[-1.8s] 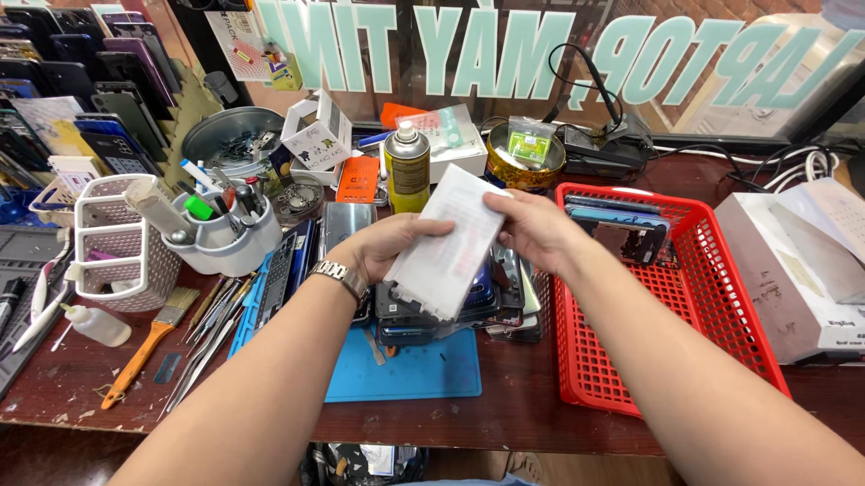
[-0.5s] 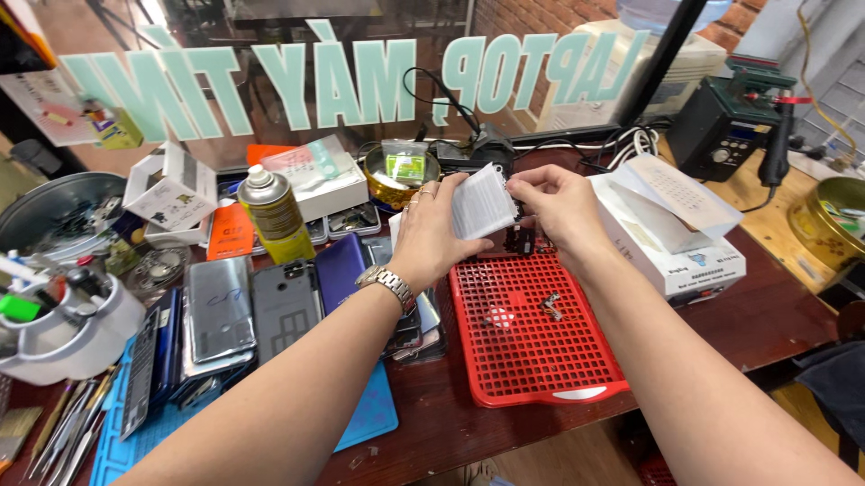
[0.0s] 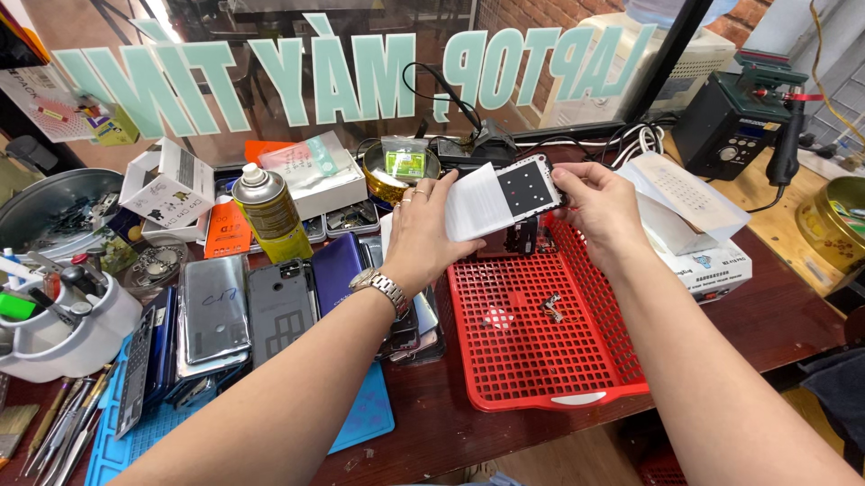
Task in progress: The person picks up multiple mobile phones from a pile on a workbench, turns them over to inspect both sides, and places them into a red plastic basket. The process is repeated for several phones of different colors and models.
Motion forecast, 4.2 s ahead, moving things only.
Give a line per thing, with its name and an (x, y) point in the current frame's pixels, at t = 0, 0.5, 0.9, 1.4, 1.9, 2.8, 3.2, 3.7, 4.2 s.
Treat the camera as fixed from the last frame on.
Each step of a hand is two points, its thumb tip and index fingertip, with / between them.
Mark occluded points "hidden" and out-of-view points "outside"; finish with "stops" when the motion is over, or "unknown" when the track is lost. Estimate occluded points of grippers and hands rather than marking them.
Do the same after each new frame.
phone part in white sleeve: (495, 198) (509, 191) (542, 212) (547, 227) (546, 214) (447, 269) stops
purple-blue phone housing: (338, 267) (338, 267) (338, 267) (338, 267) (338, 267) (345, 293) (347, 287) (349, 261) (361, 222)
left hand: (481, 248)/(452, 171) (513, 237)/(477, 162) (499, 220)/(478, 197) (477, 229)/(480, 229) (479, 229)/(477, 205) (327, 259)/(324, 256) (333, 271)/(330, 266) (314, 257)/(311, 251) (333, 233)/(353, 229)
right hand: (558, 170)/(554, 172) (525, 170)/(529, 177) (581, 202)/(584, 179) (557, 242)/(557, 238) (545, 241)/(559, 230) (368, 259)/(365, 265) (355, 264)/(356, 273) (356, 267)/(364, 243) (393, 245)/(377, 232)

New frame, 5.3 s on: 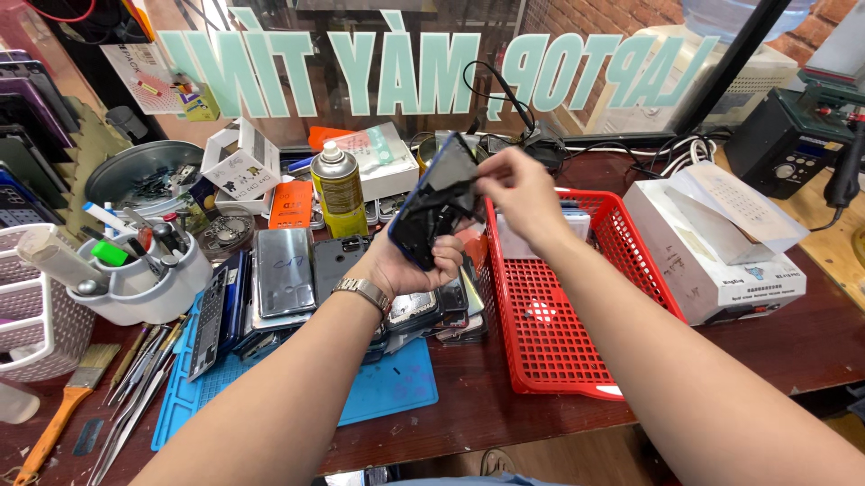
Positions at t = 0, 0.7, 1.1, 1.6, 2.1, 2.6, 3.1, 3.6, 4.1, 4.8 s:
purple-blue phone housing: (432, 203) (469, 222) (512, 207) (571, 201) (583, 206) (596, 205) (600, 210) (595, 217) (568, 246) (555, 240)
left hand: (432, 208)/(461, 221) (454, 215)/(455, 211) (465, 220)/(477, 211) (531, 201)/(541, 207) (556, 204)/(570, 211) (583, 194)/(582, 195) (597, 205)/(600, 192) (590, 214)/(596, 203) (543, 233)/(544, 220) (471, 204)/(471, 197)
right hand: (482, 183)/(485, 173) (504, 173)/(478, 189) (543, 198)/(537, 186) (619, 173)/(614, 164) (643, 164)/(635, 173) (649, 181)/(635, 169) (647, 210)/(644, 194) (640, 226)/(637, 215) (605, 241)/(614, 224) (500, 197)/(502, 186)

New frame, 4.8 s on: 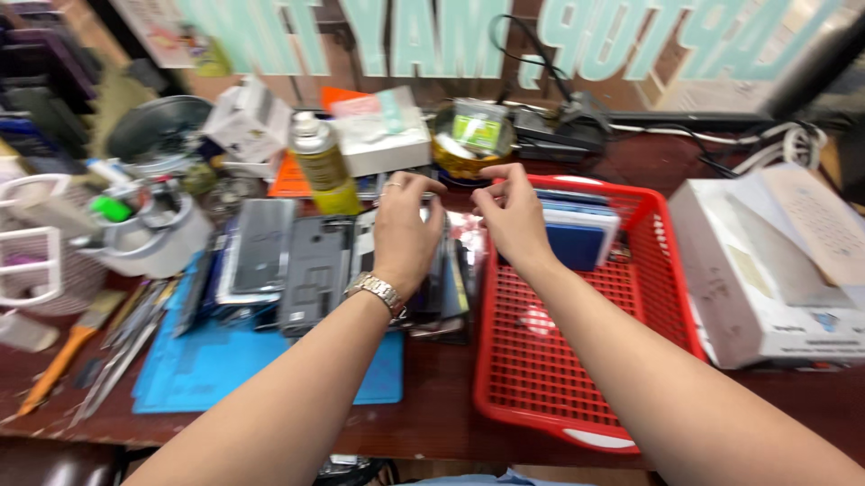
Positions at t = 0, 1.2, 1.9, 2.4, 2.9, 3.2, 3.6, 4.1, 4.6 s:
navy back cover with gray inner side: (316, 274) (309, 220) (353, 209) (433, 193) (599, 216) (593, 249) (582, 248) (542, 255) (542, 255)
left hand: (436, 201)/(438, 193) (269, 207)/(295, 187) (317, 195)/(344, 180) (412, 182)/(412, 175) (510, 190)/(517, 174) (546, 236)/(545, 217) (559, 261)/(539, 211) (470, 215)/(467, 194) (349, 239)/(345, 232)
right hand: (477, 194)/(485, 180) (329, 228)/(330, 217) (376, 223)/(376, 212) (478, 234)/(468, 225) (646, 241)/(638, 232) (635, 250)/(634, 239) (612, 248)/(634, 233) (503, 200)/(503, 192) (400, 236)/(395, 240)

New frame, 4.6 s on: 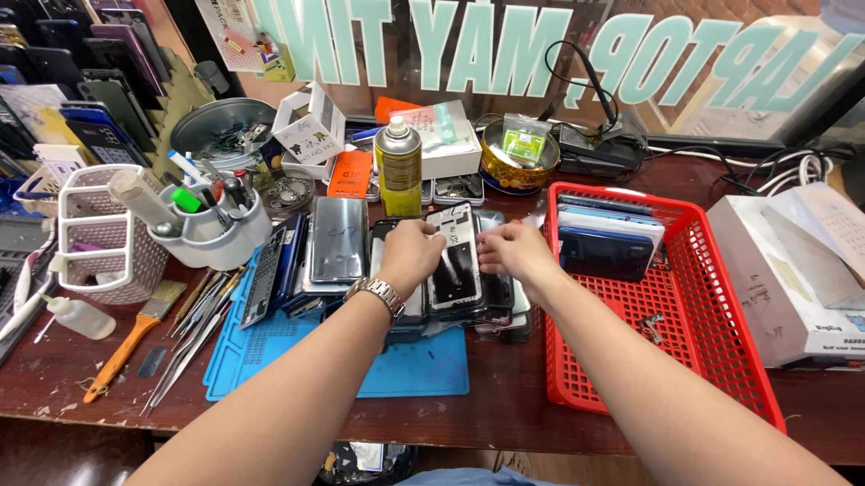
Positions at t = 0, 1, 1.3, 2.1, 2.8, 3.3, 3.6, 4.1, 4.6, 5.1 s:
silver phone midframe with blue strip: (453, 257) (421, 233) (438, 215) (614, 231) (627, 262) (626, 256) (633, 256) (608, 256) stops
left hand: (439, 237)/(430, 232) (406, 233)/(413, 223) (419, 212)/(428, 201) (556, 199)/(550, 190) (614, 279)/(601, 254) (606, 251)/(584, 261) (621, 240)/(618, 250) (564, 206)/(568, 204) (346, 226)/(330, 215) (327, 255)/(314, 245)
right hand: (487, 236)/(478, 240) (460, 232)/(461, 219) (458, 233)/(449, 223) (661, 254)/(658, 238) (667, 270)/(666, 257) (662, 263)/(675, 255) (655, 262)/(677, 253) (602, 216)/(612, 198) (445, 232)/(438, 225) (352, 251)/(349, 247)

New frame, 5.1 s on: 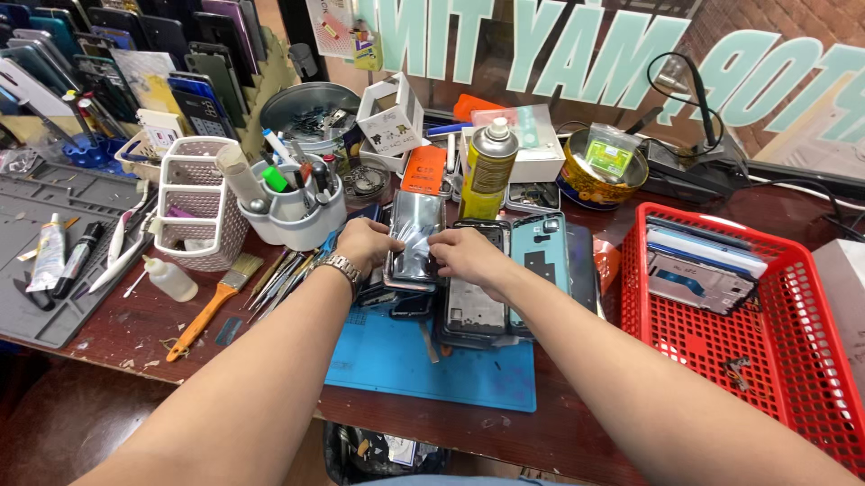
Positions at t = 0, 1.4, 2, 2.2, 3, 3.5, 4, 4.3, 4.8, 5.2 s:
gray back cover in clear plastic: (414, 238) (540, 201) (667, 247) (754, 275) (721, 295) (736, 295) (710, 295) stops
black phone frame with silver plate: (476, 300) (476, 300) (476, 300) (476, 300) (476, 300) (476, 300) (476, 300) (482, 269) (462, 240) (473, 233)
left hand: (402, 247)/(389, 235) (490, 206)/(498, 210) (606, 218)/(604, 208) (686, 239)/(675, 222) (709, 283)/(682, 257) (717, 269)/(701, 249) (592, 230)/(585, 223) (516, 279)/(479, 232) (454, 207)/(495, 221) (410, 202)/(460, 223)
right hand: (435, 248)/(429, 243) (610, 199)/(606, 196) (747, 262)/(742, 254) (840, 293)/(842, 283) (752, 299)/(743, 293) (766, 292)/(791, 287) (638, 227)/(624, 218) (561, 239)/(546, 237) (528, 221)/(520, 203) (540, 210)/(529, 196)

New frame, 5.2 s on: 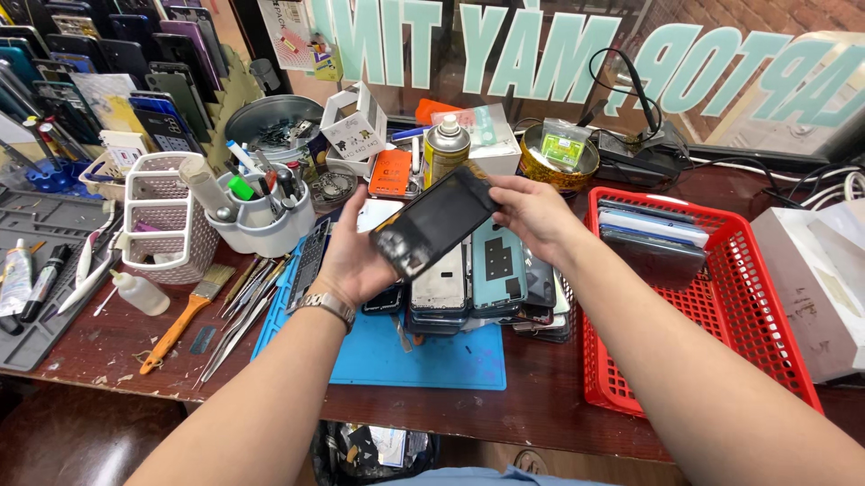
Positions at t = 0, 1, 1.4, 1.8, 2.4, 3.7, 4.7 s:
black phone frame with silver plate: (437, 220) (665, 238) (690, 272) (678, 271) (647, 264) stops
pearl white phone back cover: (378, 213) (378, 213) (378, 213) (378, 213) (378, 213) (370, 228) (447, 225)
left hand: (370, 191)/(421, 209) (619, 213)/(609, 202) (663, 263)/(635, 232) (666, 271)/(633, 241) (621, 215)/(620, 210) (350, 235)/(356, 231) (396, 185)/(435, 197)
right hand: (496, 192)/(486, 181) (720, 250)/(722, 243) (742, 280)/(743, 274) (714, 278)/(716, 270) (666, 214)/(676, 200) (411, 222)/(414, 213) (440, 238)/(450, 212)

